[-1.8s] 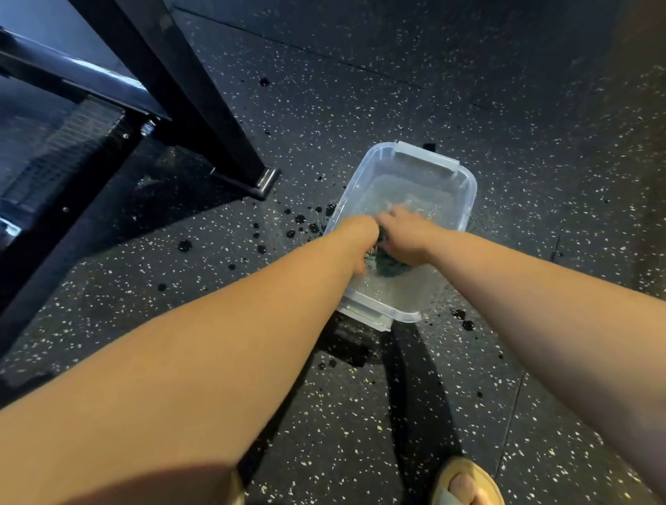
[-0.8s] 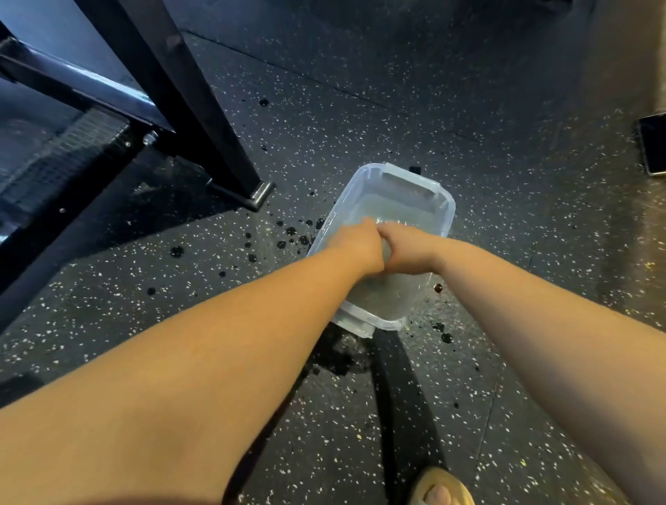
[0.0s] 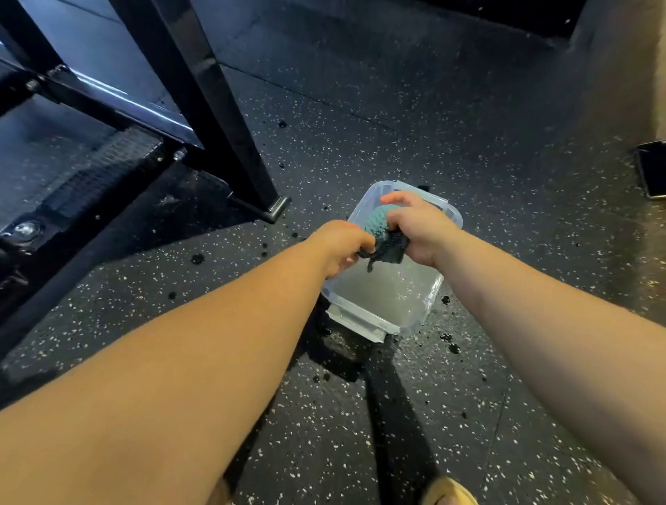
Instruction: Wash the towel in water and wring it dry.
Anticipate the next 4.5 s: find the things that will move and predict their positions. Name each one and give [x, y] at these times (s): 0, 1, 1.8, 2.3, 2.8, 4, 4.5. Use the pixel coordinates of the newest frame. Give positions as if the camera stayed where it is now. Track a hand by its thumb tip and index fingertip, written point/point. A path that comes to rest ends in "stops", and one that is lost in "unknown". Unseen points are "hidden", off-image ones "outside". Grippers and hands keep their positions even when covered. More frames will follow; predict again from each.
teal towel: [384, 231] [378, 276] [396, 256] [409, 198] [387, 208] hidden hidden
left hand: [369, 252]/[366, 238] [387, 278]/[388, 275] [383, 261]/[387, 249] [416, 198]/[382, 196] [389, 182]/[388, 195] unknown
right hand: [391, 229]/[377, 209] [389, 260]/[384, 240] [390, 280]/[388, 273] [396, 195]/[373, 198] [380, 194]/[370, 201] unknown

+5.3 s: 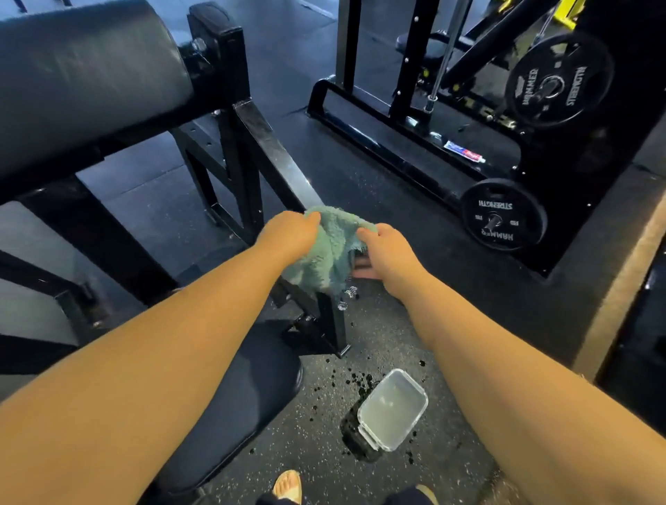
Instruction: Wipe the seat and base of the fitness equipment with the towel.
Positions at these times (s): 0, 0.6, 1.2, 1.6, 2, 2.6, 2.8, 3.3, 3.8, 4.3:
teal towel: [328, 250] [439, 206] [312, 212] [263, 146] [257, 125] [265, 103] outside [205, 27] [187, 20] [167, 49]
left hand: [314, 216]/[307, 243] [397, 215]/[401, 226] [296, 217]/[298, 221] [267, 167]/[260, 178] [256, 158]/[258, 182] [229, 83]/[221, 80] [218, 53]/[216, 42] [215, 81]/[207, 69] [211, 78]/[210, 54] [207, 89]/[205, 70]
right hand: [356, 231]/[351, 237] [436, 187]/[428, 194] [312, 224]/[302, 201] [267, 168]/[246, 145] [260, 150]/[239, 145] [272, 97]/[258, 95] outside [211, 20]/[189, 19] [191, 10]/[178, 20] [161, 44]/[146, 46]

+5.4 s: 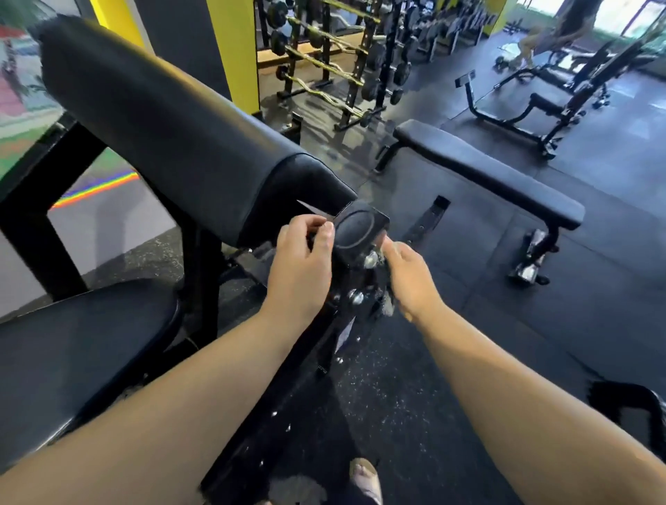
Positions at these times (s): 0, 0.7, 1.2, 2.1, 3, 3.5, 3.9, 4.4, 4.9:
teal towel: [386, 286] [345, 270] [354, 286] [382, 255] [394, 243] [411, 221] [423, 213] [440, 211] [435, 217]
left hand: [325, 221]/[331, 223] [334, 295]/[336, 291] [367, 318]/[372, 315] [386, 306]/[375, 292] [397, 265]/[381, 256] [417, 234]/[404, 228] [425, 227]/[409, 225] [439, 211]/[424, 208] [436, 200]/[428, 202]
right hand: [379, 231]/[369, 254] [350, 273]/[336, 276] [359, 284]/[348, 285] [384, 261]/[376, 256] [401, 252]/[392, 249] [417, 230]/[408, 228] [436, 223]/[427, 219] [440, 197]/[429, 202] [432, 206]/[421, 212]

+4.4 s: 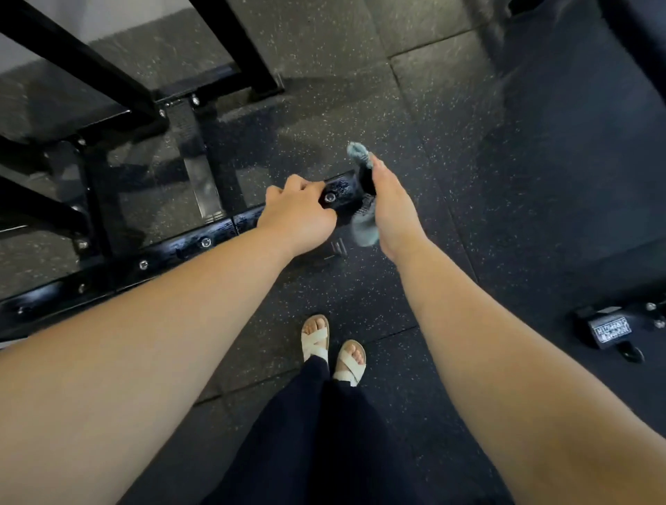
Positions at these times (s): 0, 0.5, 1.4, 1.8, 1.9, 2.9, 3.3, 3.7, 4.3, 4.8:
teal towel: [363, 198] [365, 201] [357, 184] [361, 191] [361, 192] [373, 183] [368, 176] [365, 171] [284, 79] [239, 101]
left hand: [327, 204]/[321, 175] [348, 170]/[347, 162] [337, 188]/[347, 163] [319, 225]/[308, 189] [316, 233]/[302, 194] [316, 216]/[293, 191] [308, 208]/[286, 191] [288, 187]/[278, 184] [260, 145]/[253, 176] [248, 136]/[248, 151]
right hand: [373, 165]/[361, 163] [367, 174]/[348, 174] [364, 162]/[346, 159] [346, 162]/[338, 174] [355, 166]/[341, 173] [362, 161]/[343, 165] [341, 159]/[336, 178] [341, 166]/[338, 185] [271, 80]/[268, 87] [229, 107]/[229, 107]

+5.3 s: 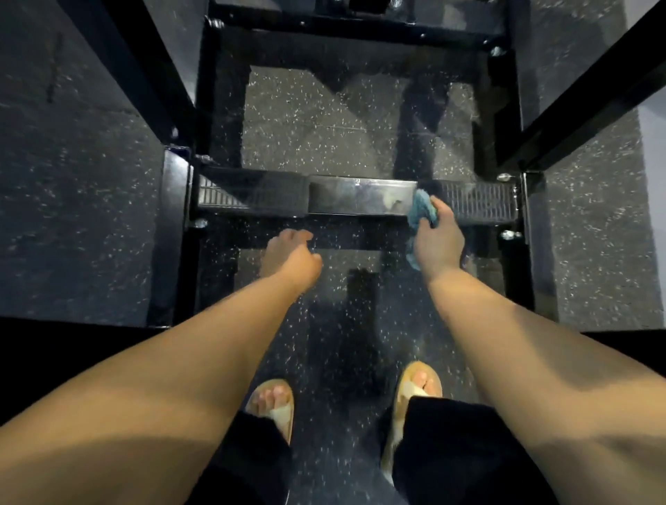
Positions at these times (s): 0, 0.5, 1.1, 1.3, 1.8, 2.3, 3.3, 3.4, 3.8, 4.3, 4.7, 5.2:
teal towel: [420, 221] [419, 198] [399, 187] [338, 194] [321, 202] [309, 194] [285, 189] [288, 189] [279, 194] [261, 193] [246, 189] [234, 183]
left hand: [310, 251]/[305, 231] [315, 210]/[316, 184] [311, 209]/[307, 188] [308, 205]/[304, 187] [297, 203]/[293, 178] [288, 218]/[279, 193] [239, 228]/[231, 194] [239, 227]/[232, 195] [234, 222]/[233, 195] [201, 221]/[193, 201] [197, 219]/[181, 194] [198, 212]/[185, 194]
right hand: [424, 222]/[428, 200] [387, 193]/[403, 167] [368, 197]/[382, 172] [310, 213]/[306, 184] [325, 184]/[317, 159] [293, 219]/[295, 192] [273, 179]/[276, 154] [274, 168]/[279, 147] [255, 179]/[255, 155] [240, 176]/[245, 148] [217, 190]/[215, 158] [202, 193]/[199, 160]

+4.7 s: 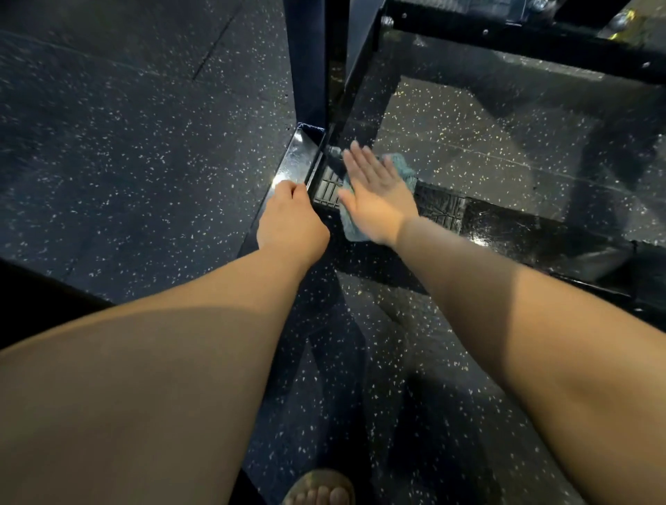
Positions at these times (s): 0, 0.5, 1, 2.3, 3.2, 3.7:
teal towel: [375, 195] [363, 184] [376, 195] [429, 194] [436, 206] hidden
left hand: [308, 215]/[298, 179] [314, 205]/[303, 180] [327, 213]/[322, 189] [385, 233]/[386, 187] [382, 218]/[384, 189] [323, 216]/[308, 182]
right hand: [341, 186]/[349, 150] [322, 186]/[331, 146] [346, 215]/[358, 175] [422, 188]/[439, 162] [417, 211]/[439, 176] [363, 206]/[354, 160]

